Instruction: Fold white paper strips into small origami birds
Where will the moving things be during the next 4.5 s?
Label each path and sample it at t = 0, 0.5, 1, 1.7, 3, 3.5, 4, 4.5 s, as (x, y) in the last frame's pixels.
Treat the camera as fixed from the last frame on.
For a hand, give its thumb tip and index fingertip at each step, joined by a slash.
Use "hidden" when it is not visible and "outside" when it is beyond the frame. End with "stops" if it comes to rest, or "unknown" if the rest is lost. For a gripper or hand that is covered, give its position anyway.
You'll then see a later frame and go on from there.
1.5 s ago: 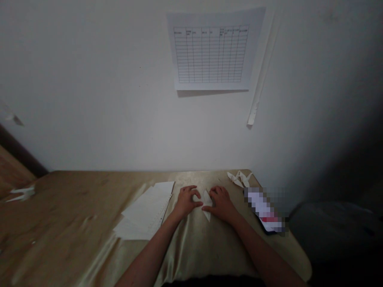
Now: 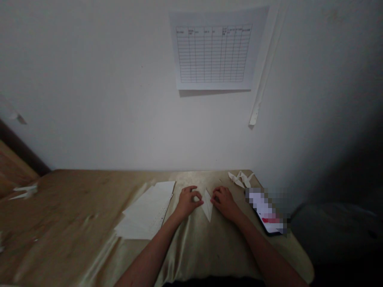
left hand: (201, 203)/(201, 201) (202, 204)/(204, 187) (200, 201)/(198, 191) (199, 199)/(197, 198) (197, 200)/(196, 198) (197, 202)/(197, 197) (207, 207)/(212, 196) (207, 204)/(211, 194)

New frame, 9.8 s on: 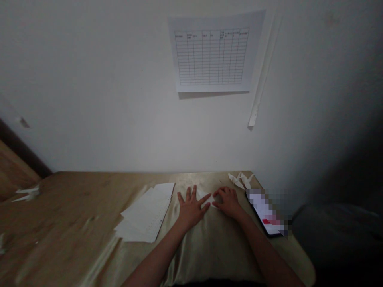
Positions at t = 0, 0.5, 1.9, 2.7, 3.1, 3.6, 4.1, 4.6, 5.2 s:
left hand: (210, 204)/(210, 194) (207, 202)/(208, 192) (203, 204)/(206, 202) (203, 201)/(204, 202) (203, 201)/(205, 200) (203, 201)/(205, 200) (203, 202)/(205, 200) (205, 202)/(205, 199) (200, 202)/(204, 198)
right hand: (214, 203)/(214, 197) (215, 203)/(214, 196) (212, 205)/(209, 203) (211, 202)/(210, 202) (211, 201)/(210, 200) stops

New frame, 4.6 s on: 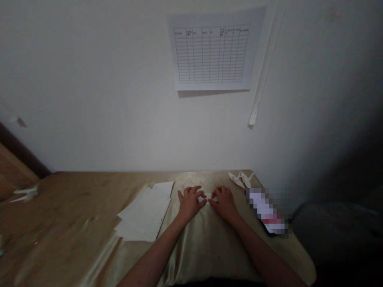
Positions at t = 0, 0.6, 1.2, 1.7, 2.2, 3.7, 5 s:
right hand: (211, 200)/(212, 197) (213, 201)/(212, 197) (218, 202)/(213, 198) (211, 200)/(213, 198) (216, 202)/(212, 197) (215, 196)/(215, 197) (217, 199)/(209, 197)

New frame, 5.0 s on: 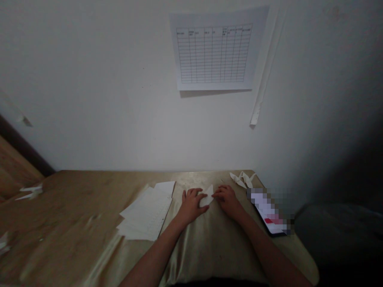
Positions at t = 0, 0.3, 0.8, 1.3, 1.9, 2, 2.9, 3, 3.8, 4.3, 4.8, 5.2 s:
left hand: (207, 208)/(207, 197) (202, 206)/(209, 198) (204, 204)/(207, 199) (205, 203)/(207, 200) (206, 204)/(208, 200) (206, 203)/(207, 200) (205, 199)/(207, 198) (205, 199)/(207, 198) (204, 200)/(206, 196) (200, 201)/(206, 196) (200, 201)/(206, 197) (206, 201)/(206, 197)
right hand: (219, 199)/(210, 197) (217, 201)/(211, 194) (214, 203)/(210, 200) (212, 203)/(209, 202) (212, 201)/(210, 202) (212, 200)/(210, 201) (211, 198)/(212, 200) (211, 199)/(211, 200) (210, 198)/(212, 194) (215, 200)/(211, 195) (218, 201)/(212, 195) (211, 199)/(211, 195)

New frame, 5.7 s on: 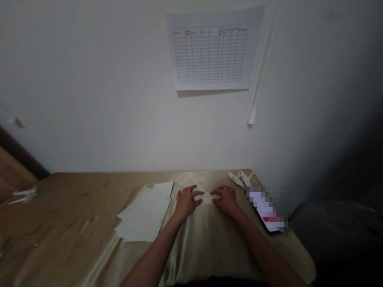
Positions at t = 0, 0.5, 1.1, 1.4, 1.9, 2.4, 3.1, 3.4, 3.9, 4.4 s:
left hand: (200, 201)/(203, 194) (199, 202)/(201, 193) (202, 198)/(202, 187) (205, 202)/(208, 192) (207, 205)/(209, 201) (206, 203)/(209, 201) (206, 201)/(209, 197) (206, 201)/(208, 200) stops
right hand: (214, 200)/(210, 194) (215, 193)/(212, 190) (216, 190)/(214, 191) (217, 195)/(213, 195) (217, 202)/(214, 202) (216, 202)/(213, 201) (215, 198)/(215, 199) stops

